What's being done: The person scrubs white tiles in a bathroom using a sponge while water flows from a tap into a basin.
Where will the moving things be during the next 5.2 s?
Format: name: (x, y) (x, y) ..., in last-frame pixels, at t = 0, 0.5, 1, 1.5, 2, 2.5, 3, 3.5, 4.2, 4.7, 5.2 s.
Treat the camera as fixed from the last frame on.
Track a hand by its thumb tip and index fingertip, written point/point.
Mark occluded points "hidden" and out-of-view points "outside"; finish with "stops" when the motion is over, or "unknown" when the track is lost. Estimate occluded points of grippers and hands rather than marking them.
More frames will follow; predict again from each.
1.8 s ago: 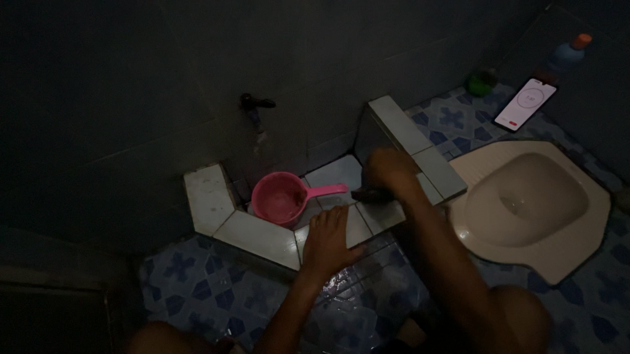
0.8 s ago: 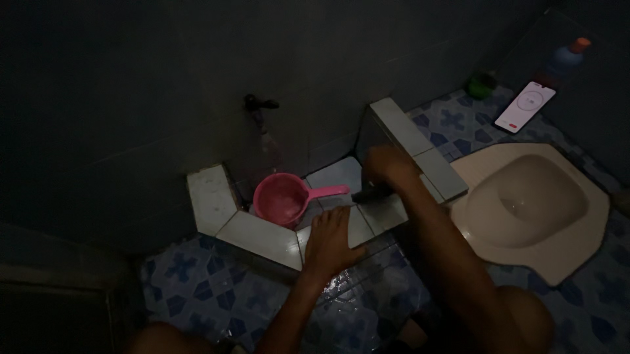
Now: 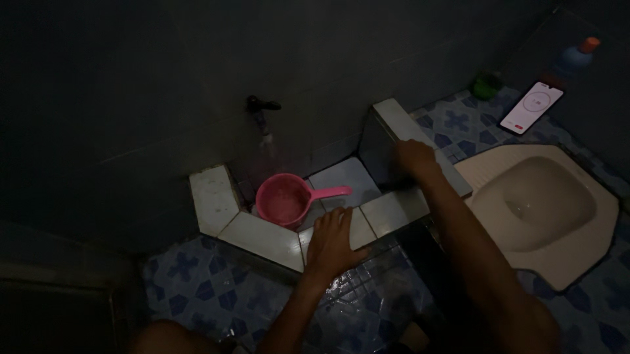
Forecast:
dark green scrubbing sponge with blue handle: (398, 179) (397, 180) (371, 195) (364, 198) (347, 208) (342, 210) (330, 215) (318, 223) (311, 224) stops
left hand: (367, 252)/(349, 208) (367, 251)/(348, 208) (365, 248)/(348, 206) (343, 255)/(318, 215) (315, 252)/(295, 228) (297, 243)/(288, 226) (292, 242)/(285, 229) (291, 242)/(286, 224) (288, 241)/(283, 225) stops
right hand: (396, 174)/(405, 162) (384, 182)/(403, 163) (367, 174)/(376, 175) (355, 177)/(365, 176) (337, 193)/(349, 186) (341, 212)/(350, 196) (323, 197)/(332, 192) (306, 206)/(317, 198) (290, 218)/(308, 203) (300, 208)/(315, 200) (292, 212)/(311, 201)

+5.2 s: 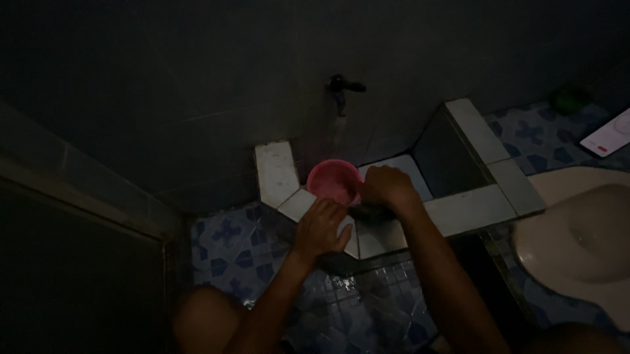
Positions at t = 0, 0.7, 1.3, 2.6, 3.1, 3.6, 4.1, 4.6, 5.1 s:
dark green scrubbing sponge with blue handle: (371, 211) (359, 207) (332, 197) (321, 191) (332, 197) (320, 189) (302, 169) (293, 164) (297, 160)
left hand: (349, 226)/(347, 211) (333, 210)/(329, 190) (300, 195)/(297, 177) (290, 195)/(287, 174) (290, 196)/(287, 175) (289, 193)/(278, 168) stops
right hand: (355, 197)/(375, 190) (357, 188)/(351, 182) (336, 180)/(334, 186) (321, 178)/(314, 173) (341, 200)/(340, 188) (325, 186)/(317, 174) (307, 165)/(314, 166) (295, 157)/(305, 156) (309, 151)/(312, 158)

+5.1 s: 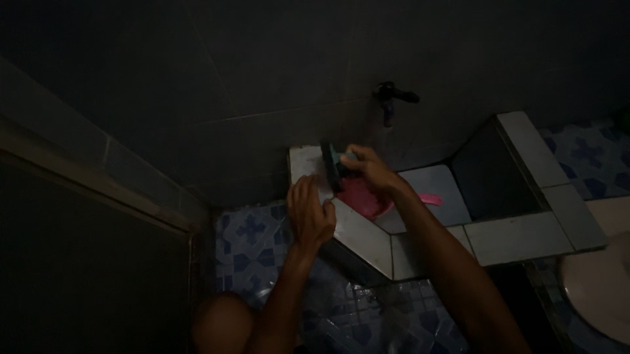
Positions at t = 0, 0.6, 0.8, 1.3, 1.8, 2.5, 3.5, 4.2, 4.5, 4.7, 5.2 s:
dark green scrubbing sponge with blue handle: (334, 166) (334, 165) (340, 180) (340, 175) (335, 168) (335, 167) (334, 169) (341, 182) (359, 205) (362, 224) (347, 223)
left hand: (326, 201)/(315, 175) (329, 199)/(319, 176) (334, 199)/(321, 175) (340, 195)/(323, 168) (339, 192)/(323, 169) (340, 190)/(323, 166) (333, 195)/(322, 171) (321, 192)/(323, 175) (323, 200)/(329, 181) (320, 197)/(323, 177) (311, 198)/(309, 181)
right hand: (346, 158)/(349, 166) (342, 155)/(349, 161) (345, 168)/(349, 176) (343, 161)/(347, 171) (343, 156)/(348, 165) (344, 155)/(343, 159) (344, 157)/(351, 167) (341, 168)/(343, 179) (358, 187)/(354, 191) (367, 228)/(359, 214) (349, 218)/(350, 193)

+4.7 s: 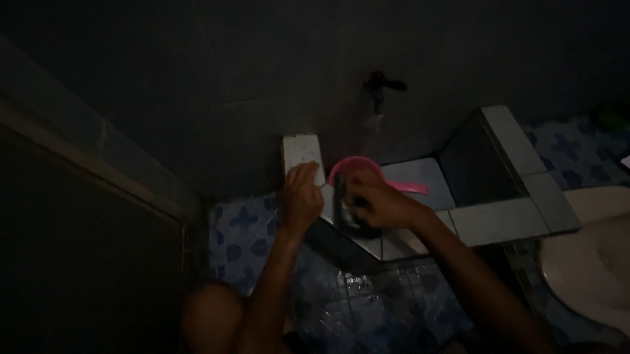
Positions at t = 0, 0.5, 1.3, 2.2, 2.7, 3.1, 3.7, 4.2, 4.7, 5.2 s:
dark green scrubbing sponge with blue handle: (351, 208) (337, 207) (347, 221) (302, 184) (295, 182) (314, 163) (296, 155) (304, 160) (313, 179) (347, 207)
left hand: (312, 184)/(315, 165) (302, 185)/(301, 170) (295, 186)/(290, 170) (283, 195)/(287, 170) (280, 197)/(284, 173) (295, 195)/(285, 172) (304, 200)/(285, 169) (295, 208)/(286, 171) (282, 180)/(285, 173) (306, 185)/(288, 167)
right hand: (356, 212)/(349, 199) (339, 202)/(340, 178) (354, 218)/(349, 194) (304, 180)/(304, 171) (300, 175)/(300, 164) (316, 152)/(320, 147) (294, 152)/(301, 136) (307, 144)/(311, 137) (318, 174)/(322, 153) (354, 201)/(355, 183)

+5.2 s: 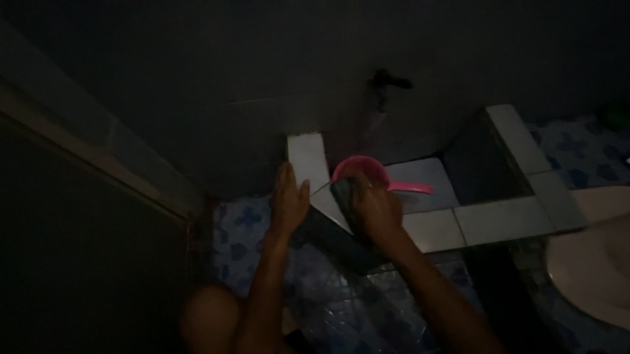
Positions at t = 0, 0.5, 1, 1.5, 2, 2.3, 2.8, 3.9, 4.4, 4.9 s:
dark green scrubbing sponge with blue handle: (348, 202) (382, 221) (416, 227) (426, 244) (447, 239) (465, 222) (494, 224) (538, 213) (555, 222) (562, 222)
left hand: (306, 180)/(288, 162) (336, 195)/(332, 178) (368, 213)/(367, 198) (380, 220)/(380, 212) (411, 233)/(408, 216) (434, 245)/(428, 213) (454, 253)/(443, 216) (482, 252)/(468, 212) (501, 249)/(484, 209) (517, 246)/(499, 203)
right hand: (354, 195)/(355, 177) (388, 216)/(389, 195) (422, 226)/(426, 205) (433, 242)/(435, 219) (454, 240)/(455, 218) (474, 213)/(478, 199) (507, 217)/(514, 202) (549, 207)/(555, 191) (568, 216)/(567, 201) (579, 220)/(578, 207)

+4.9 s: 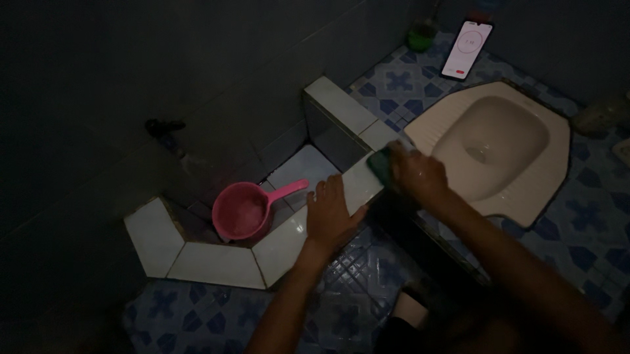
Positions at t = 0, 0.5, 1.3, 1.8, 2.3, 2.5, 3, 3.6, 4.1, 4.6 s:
dark green scrubbing sponge with blue handle: (386, 168) (385, 162) (386, 139) (392, 148) (392, 165) (391, 173) (391, 188) (407, 189) (403, 193) (389, 211)
left hand: (365, 207)/(337, 177) (379, 198)/(349, 163) (381, 198)/(351, 162) (380, 199)/(351, 164) (336, 221)/(321, 195) (323, 221)/(313, 199) (321, 223)/(312, 202) (341, 213)/(334, 190) (365, 195)/(359, 170) (367, 193)/(359, 168)
right hand: (394, 162)/(391, 149) (392, 154)/(388, 142) (391, 127)/(390, 116) (398, 138)/(396, 126) (401, 162)/(400, 146) (404, 169)/(409, 147) (407, 183)/(419, 172) (423, 187)/(432, 183) (419, 190)/(427, 184) (406, 204)/(412, 199)

